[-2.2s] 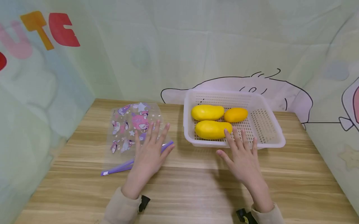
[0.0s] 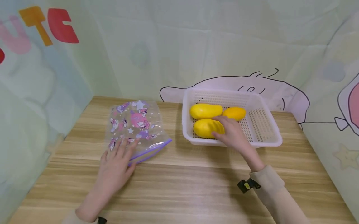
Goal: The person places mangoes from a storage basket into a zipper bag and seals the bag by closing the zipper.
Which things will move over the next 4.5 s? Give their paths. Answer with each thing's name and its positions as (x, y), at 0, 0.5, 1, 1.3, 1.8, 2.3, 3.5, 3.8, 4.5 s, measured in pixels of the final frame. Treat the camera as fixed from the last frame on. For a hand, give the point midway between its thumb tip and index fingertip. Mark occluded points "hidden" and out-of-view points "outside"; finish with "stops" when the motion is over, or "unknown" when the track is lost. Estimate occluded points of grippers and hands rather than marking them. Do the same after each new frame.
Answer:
large yellow mango: (211, 129) (211, 129) (209, 127) (209, 126) (210, 127) (210, 125) (209, 117) (200, 129) (169, 159)
left hand: (132, 150) (116, 155) (114, 157) (114, 158) (115, 158) (114, 159) (117, 158) stops
right hand: (204, 125) (203, 126) (203, 126) (203, 125) (205, 126) (205, 125) (206, 120) (197, 132) (167, 159)

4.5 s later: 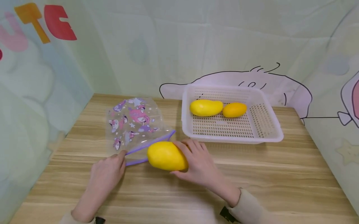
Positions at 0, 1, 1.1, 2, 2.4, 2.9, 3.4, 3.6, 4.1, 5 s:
large yellow mango: (168, 156) (150, 154) (149, 153) (138, 148) (133, 139) (130, 134) (130, 137) (130, 138) (134, 137) (134, 137)
left hand: (120, 155) (126, 154) (127, 155) (133, 156) stops
right hand: (166, 156) (148, 153) (146, 152) (137, 151) (130, 143) (132, 144) (130, 144) (132, 146) (145, 155) (178, 155)

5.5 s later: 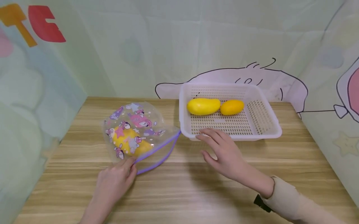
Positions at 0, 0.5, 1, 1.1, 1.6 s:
right hand: (193, 143) (201, 124) (215, 112) (219, 111) (224, 108)

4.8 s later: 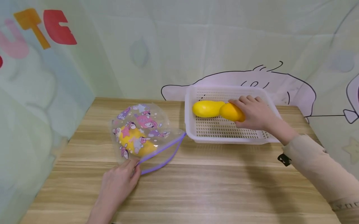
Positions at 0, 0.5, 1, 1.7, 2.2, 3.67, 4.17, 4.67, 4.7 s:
small orange mango: (233, 113) (225, 120) (208, 144) (180, 166) (165, 155) (154, 135) (150, 131) (148, 128) (148, 128)
left hand: (133, 163) (134, 163) (132, 164) (134, 164) (136, 162) (138, 157) stops
right hand: (224, 113) (218, 119) (201, 143) (173, 164) (158, 151) (149, 133) unknown

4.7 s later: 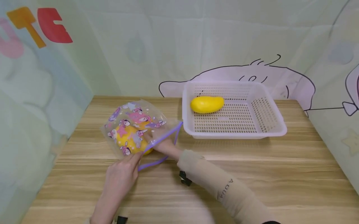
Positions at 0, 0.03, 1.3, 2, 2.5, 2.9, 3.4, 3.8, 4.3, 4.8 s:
right hand: (142, 137) (142, 137) (158, 158) (174, 144) (190, 116) (193, 105) (195, 102) (197, 107) stops

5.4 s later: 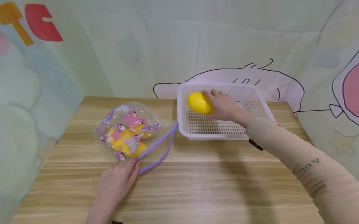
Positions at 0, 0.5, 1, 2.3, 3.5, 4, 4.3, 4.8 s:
long yellow mango: (201, 104) (203, 104) (190, 136) (153, 153) (138, 135) (139, 137) stops
left hand: (132, 163) (132, 163) (132, 163) (135, 160) (135, 159) (136, 162) (136, 166) (130, 175)
right hand: (197, 105) (198, 105) (185, 136) (151, 156) (138, 140) (140, 144) (148, 150) (153, 165)

